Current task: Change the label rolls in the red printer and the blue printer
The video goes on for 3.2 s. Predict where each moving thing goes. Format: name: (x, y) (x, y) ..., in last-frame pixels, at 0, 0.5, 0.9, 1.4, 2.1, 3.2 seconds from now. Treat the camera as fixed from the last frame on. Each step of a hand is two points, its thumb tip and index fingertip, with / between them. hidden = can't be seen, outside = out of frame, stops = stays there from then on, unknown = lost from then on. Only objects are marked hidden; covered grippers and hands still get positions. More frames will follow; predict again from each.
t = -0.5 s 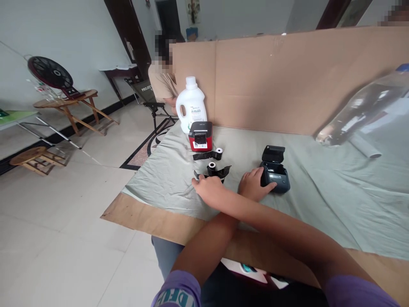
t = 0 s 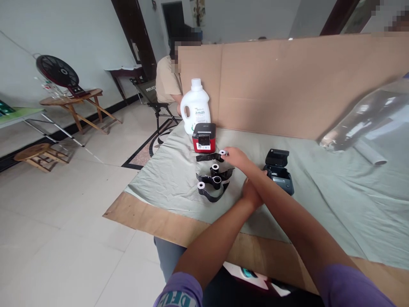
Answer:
black label roll with white core: (222, 155) (250, 154) (286, 163) (269, 177) (281, 170) (280, 177)
left hand: (280, 187)/(269, 171) (278, 188)/(270, 175) (281, 190)/(269, 170) (270, 181)/(261, 168) (276, 189)/(276, 174) (278, 189)/(283, 186)
right hand: (223, 156)/(224, 155) (249, 149)/(249, 149) (286, 160)/(278, 153) (269, 181)/(266, 176) (286, 168)/(275, 164) (275, 168)/(279, 149)

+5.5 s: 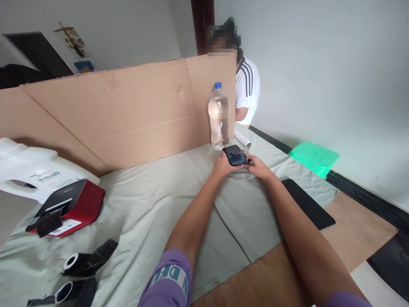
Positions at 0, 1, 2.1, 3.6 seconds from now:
red label printer: (70, 208) (72, 208) (151, 212) (146, 218)
left hand: (242, 167)/(227, 152) (26, 211)/(45, 204) (135, 224)/(134, 197) (129, 227)/(139, 221)

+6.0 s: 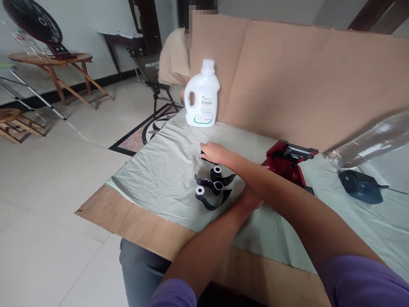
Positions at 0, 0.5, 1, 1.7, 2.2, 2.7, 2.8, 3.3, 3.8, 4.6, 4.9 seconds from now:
red label printer: hidden (288, 175) (297, 184) (297, 184) (297, 184) (297, 184) (297, 184) (297, 184) (297, 184) (295, 183) (293, 183)
black label roll with long tail: (200, 194) (201, 190) (243, 172) (294, 164) (291, 161) (295, 165) (301, 162) (278, 176) (279, 178) hidden hidden
right hand: (202, 154)/(203, 150) (196, 190)/(203, 190) (251, 164)/(250, 165) (327, 157)/(314, 162) (320, 167)/(306, 160) (321, 167)/(310, 159) (323, 164)/(315, 157) (291, 174)/(287, 170) (291, 174)/(286, 172) (310, 179)/(304, 175) (306, 179)/(302, 165)

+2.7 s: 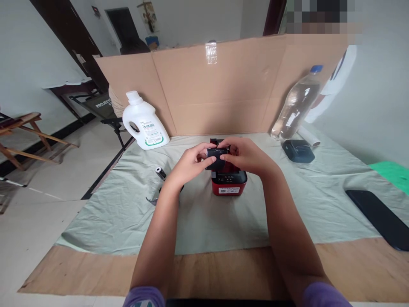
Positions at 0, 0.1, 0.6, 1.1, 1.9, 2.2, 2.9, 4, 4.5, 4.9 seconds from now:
blue label printer: (298, 151) (298, 151) (298, 151) (298, 151) (298, 151) (298, 151) (298, 151) (298, 151) (298, 151) (270, 157)
red label printer: (228, 176) (228, 176) (228, 176) (228, 176) (227, 172) (227, 172) (227, 171) (156, 152) stops
black label roll with long tail: (217, 158) (222, 153) (226, 168) (226, 170) hidden hidden hidden hidden hidden hidden
left hand: (216, 159)/(217, 145) (221, 166)/(217, 144) (231, 194)/(229, 180) (223, 188)/(227, 179) (224, 194)/(231, 185) (218, 184)/(214, 168) (216, 178)/(213, 164) (143, 155)/(148, 153) (155, 157)/(158, 148) (248, 229)/(251, 207)
right hand: (223, 155)/(218, 151) (229, 151)/(225, 147) (230, 163)/(228, 161) (229, 164)/(228, 163) (244, 163)/(240, 161) (241, 164)/(238, 152) (231, 189)/(235, 163) (163, 158)/(166, 155) (298, 163)/(307, 158) unknown

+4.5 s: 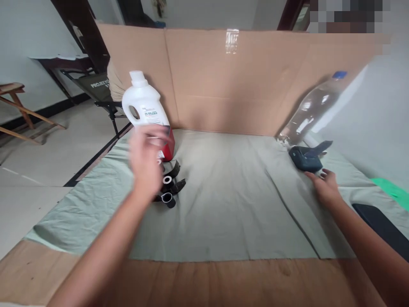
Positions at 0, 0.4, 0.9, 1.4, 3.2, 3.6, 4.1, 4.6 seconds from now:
blue label printer: (305, 159) (278, 163) (240, 167) (231, 176) stops
left hand: (162, 148)/(166, 138) (255, 239)/(258, 214) (254, 244)/(258, 221) (249, 240)/(253, 224) unknown

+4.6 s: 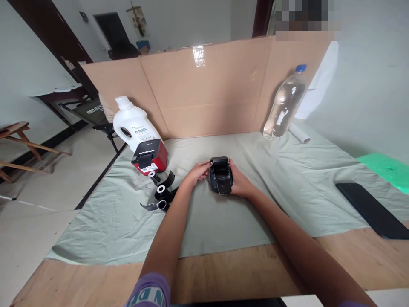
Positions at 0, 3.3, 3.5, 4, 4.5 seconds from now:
thin black label roll with wide core: (162, 206) (170, 181) (183, 171) (215, 169) (216, 171)
left hand: (213, 163)/(214, 166) (211, 178)/(215, 180) (208, 178)/(213, 187) (214, 179)/(210, 175) (214, 182)/(217, 177)
right hand: (220, 191)/(229, 156) (176, 181)/(175, 175) (190, 167)/(188, 163) (222, 163)/(216, 162) (219, 165)/(213, 165)

